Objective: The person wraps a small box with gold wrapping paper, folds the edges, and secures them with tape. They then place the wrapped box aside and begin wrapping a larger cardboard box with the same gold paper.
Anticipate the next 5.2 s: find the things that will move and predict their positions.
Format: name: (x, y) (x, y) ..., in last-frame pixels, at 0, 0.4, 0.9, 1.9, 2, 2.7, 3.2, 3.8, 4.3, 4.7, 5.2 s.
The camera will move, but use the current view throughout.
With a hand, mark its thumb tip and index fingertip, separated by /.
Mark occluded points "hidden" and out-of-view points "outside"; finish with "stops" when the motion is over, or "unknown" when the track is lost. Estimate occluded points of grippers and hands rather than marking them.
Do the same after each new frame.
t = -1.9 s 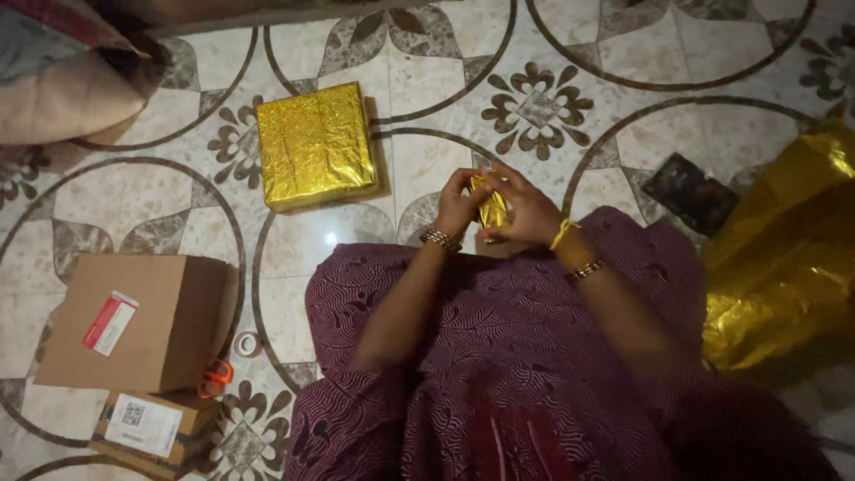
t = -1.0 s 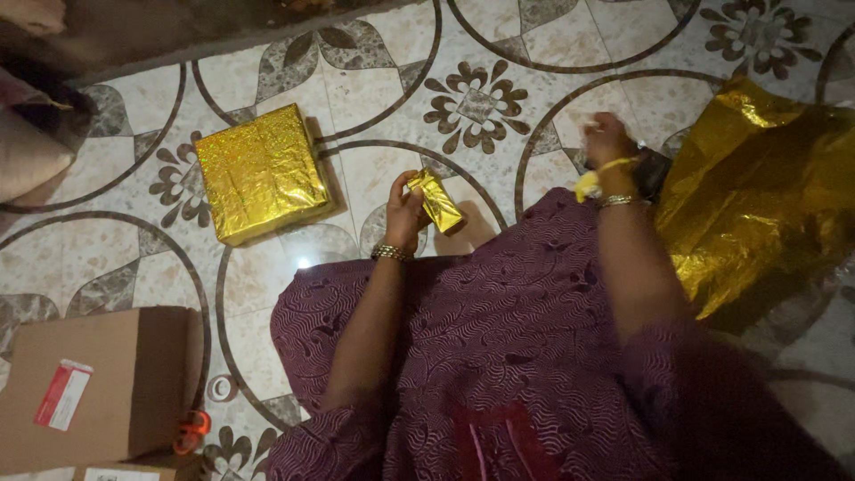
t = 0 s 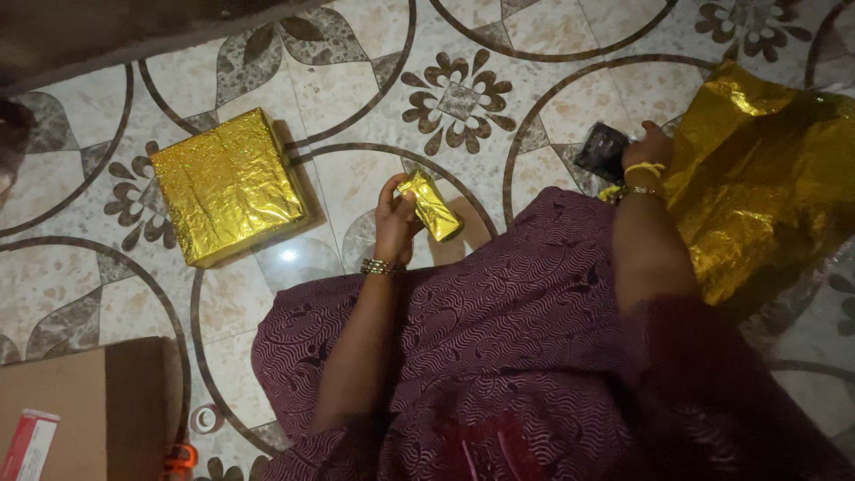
small gold-wrapped box: (432, 204) (431, 205) (430, 206) (418, 198) (419, 198) (443, 223) (426, 222) (424, 226) (425, 224) (428, 203) (418, 198)
left hand: (412, 195)/(407, 177) (410, 195)/(406, 176) (410, 193)/(405, 174) (401, 188)/(387, 169) (405, 187)/(398, 171) (441, 209)/(413, 172) (417, 204)/(393, 178) (391, 212)/(403, 187) (411, 239)/(404, 202) (426, 215)/(415, 186) (418, 205)/(400, 175)
right hand: (634, 135)/(645, 116) (636, 126)/(637, 125) (639, 123)/(641, 125) (431, 204)/(469, 141) (413, 229)/(470, 141) (447, 186)/(469, 114) (418, 247)/(406, 194) (433, 246)/(465, 160) (435, 234)/(451, 178) (428, 221)/(446, 146) (420, 215)/(440, 147)

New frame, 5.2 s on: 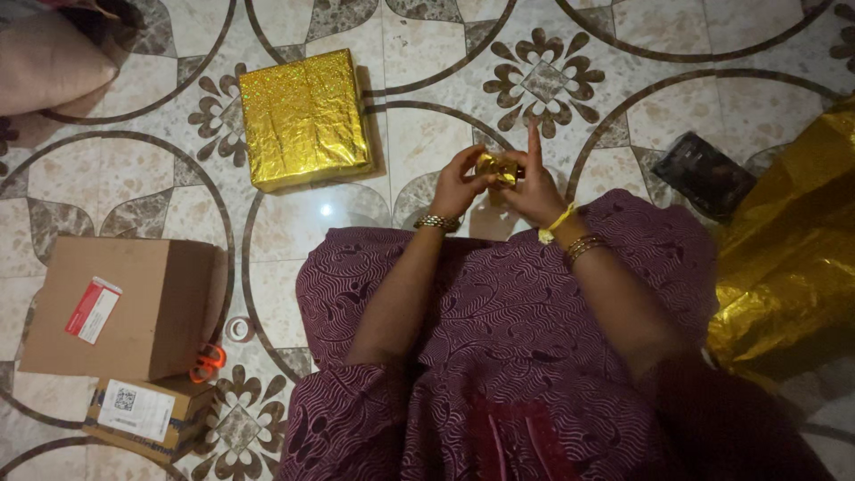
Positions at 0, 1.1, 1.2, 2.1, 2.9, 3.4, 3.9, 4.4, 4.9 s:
small gold-wrapped box: (497, 171) (490, 178) (492, 179) (489, 181) (489, 182) (484, 184) (491, 195) (482, 186) (497, 194)
left hand: (493, 178)/(482, 145) (486, 179)/(476, 163) (490, 179)/(475, 169) (480, 181)/(477, 171) (483, 183)/(482, 170) (492, 194)/(468, 151) (491, 189)/(488, 162) (477, 169)/(477, 155) (494, 174)/(497, 159)
right hand: (496, 188)/(537, 122) (487, 183)/(531, 124) (485, 185)/(532, 125) (485, 190)/(523, 129) (493, 184)/(520, 134) (492, 184)/(499, 152) (496, 173)/(514, 145) (515, 174)/(530, 148) (532, 168)/(545, 136)

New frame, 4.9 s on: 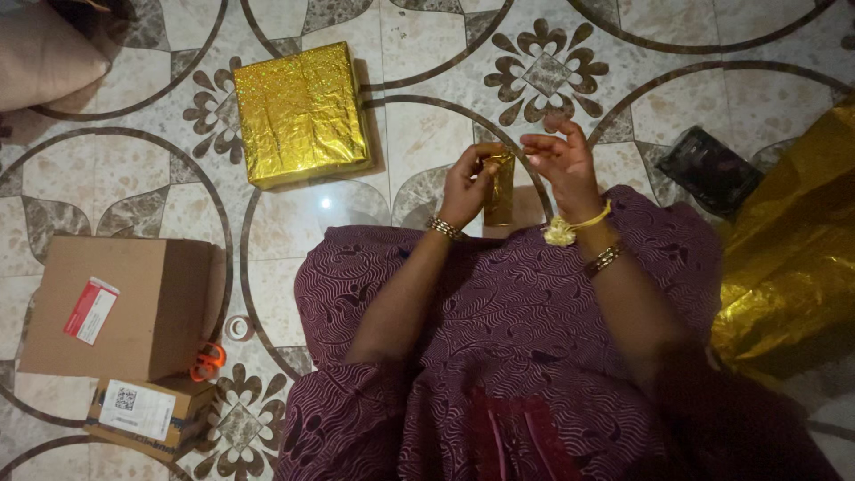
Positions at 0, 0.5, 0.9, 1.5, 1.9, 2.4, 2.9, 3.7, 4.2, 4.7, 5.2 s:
small gold-wrapped box: (498, 186) (504, 209) (503, 210) (498, 199) (496, 180) (504, 158) (504, 158) (508, 195) (511, 188) (523, 193) (514, 189)
left hand: (495, 166)/(498, 150) (511, 190)/(508, 148) (513, 195)/(509, 145) (497, 179)/(501, 159) (493, 172)/(499, 153) (514, 178)/(516, 162) (513, 179)/(511, 167) (507, 187)/(505, 169) (513, 191)/(513, 175) (522, 206)/(526, 186) (504, 174)/(484, 143)
right hand: (533, 158)/(548, 125) (528, 174)/(549, 101) (520, 174)/(538, 111) (510, 176)/(529, 135) (532, 164)/(533, 147) (526, 171)/(527, 163) (522, 172)/(522, 161) (512, 183)/(531, 120) (528, 170)/(535, 125) (533, 164)/(538, 142) (528, 181)/(519, 141)

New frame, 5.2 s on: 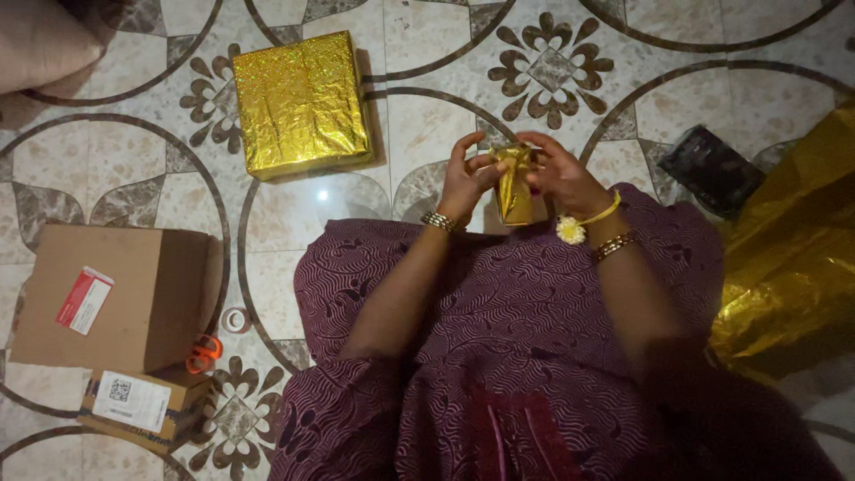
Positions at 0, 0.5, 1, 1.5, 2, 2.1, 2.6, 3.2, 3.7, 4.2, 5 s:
small gold-wrapped box: (513, 183) (496, 166) (487, 146) (475, 169) (473, 172) (471, 172) (392, 109) (311, 93) (306, 91) stops
left hand: (503, 168)/(483, 136) (508, 166)/(501, 145) (441, 137)/(471, 126) (448, 140)/(487, 139) (467, 145)/(490, 144) (463, 140)/(487, 139) (391, 93)/(381, 82) (298, 77)/(294, 79) (247, 110)/(271, 97) (328, 111)/(281, 102) (344, 100)/(298, 68)
right hand: (528, 174)/(519, 134) (498, 186)/(522, 129) (495, 186)/(506, 143) (479, 225)/(488, 158) (477, 220)/(497, 146) (477, 213)/(487, 150) (481, 209)/(504, 163) (478, 219)/(500, 161) (479, 215)/(502, 156) (475, 216)/(498, 159) (514, 161)/(527, 143)

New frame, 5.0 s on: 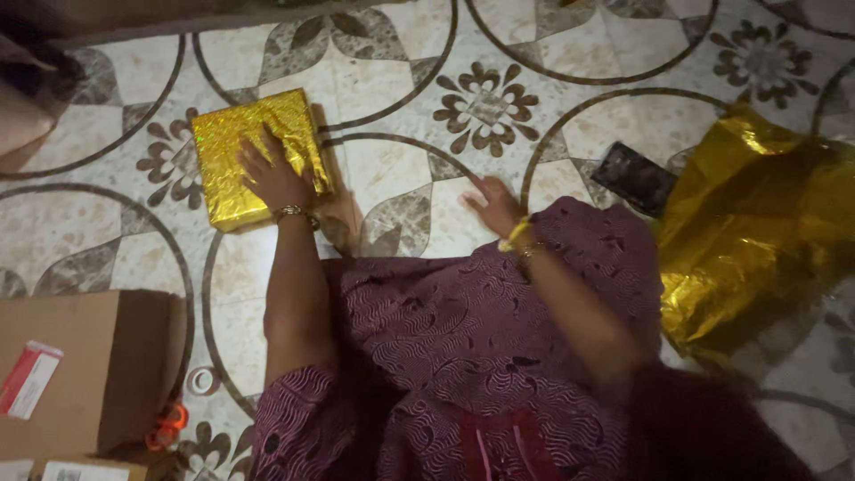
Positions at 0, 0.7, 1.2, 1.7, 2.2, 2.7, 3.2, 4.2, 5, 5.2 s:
small gold-wrapped box: (263, 151) (225, 152) stops
large square gold-wrapped box: (261, 158) (261, 158) (261, 158) (261, 158) (261, 158) (227, 152) stops
gold wrapping sheet with silver back: (755, 230) (803, 226) outside outside (684, 189) (536, 146) (512, 141) (528, 111) (449, 141) (427, 144)
leftover gold wrapping paper: hidden hidden hidden hidden hidden hidden hidden hidden (719, 142) (779, 249)
left hand: (302, 157)/(256, 131) (422, 215)/(419, 190) (423, 211)/(416, 188) (413, 219)/(412, 190) (376, 176)/(352, 172) (340, 173)/(301, 169) (512, 248)/(485, 215) (459, 123)/(470, 127) (289, 131)/(300, 126) (244, 178)/(245, 178)
right hand: (468, 200)/(478, 184) (679, 190)/(696, 192) unknown

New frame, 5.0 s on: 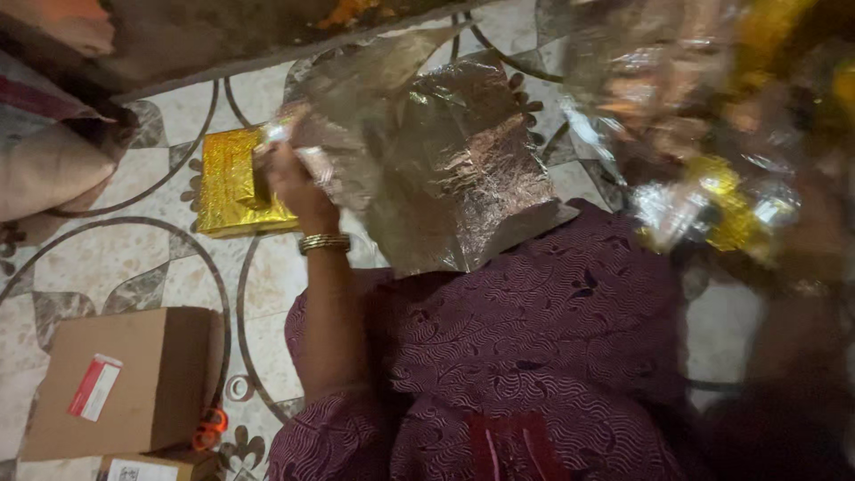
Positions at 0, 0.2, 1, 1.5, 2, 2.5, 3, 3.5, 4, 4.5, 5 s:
large square gold-wrapped box: (243, 183) (243, 183) (243, 183) (243, 183) (243, 183) (222, 176) (194, 161) stops
gold wrapping sheet with silver back: (427, 154) (422, 157) (431, 143) (452, 133) (459, 130) (450, 130) (439, 136) (420, 156) (413, 151) (405, 144) (412, 133)
leftover gold wrapping paper: (721, 134) (797, 243) (749, 284) hidden hidden hidden hidden hidden hidden hidden hidden
large cardboard box with red and white label: (119, 382) (119, 382) (119, 382) (119, 382) (119, 382) (119, 382) (119, 382) (119, 382) (119, 382) (59, 364) outside
left hand: (285, 154)/(297, 149) (257, 200)/(258, 200) (333, 181)/(302, 169) (313, 204)/(303, 203) (379, 230)/(378, 218) (284, 182)/(274, 185) (321, 167)/(289, 158) (358, 193)/(320, 169) (134, 384)/(147, 406) (116, 393)/(130, 386) (75, 379)/(95, 362)
right hand: (741, 146)/(747, 132) (819, 208)/(828, 194) (630, 196)/(662, 155) (502, 211)/(509, 177) (500, 217)/(487, 173) (456, 242)/(447, 202) (443, 246)/(433, 209) (457, 210)/(460, 187) (445, 210)/(447, 202) (444, 204)/(445, 195) (444, 197)/(445, 187)

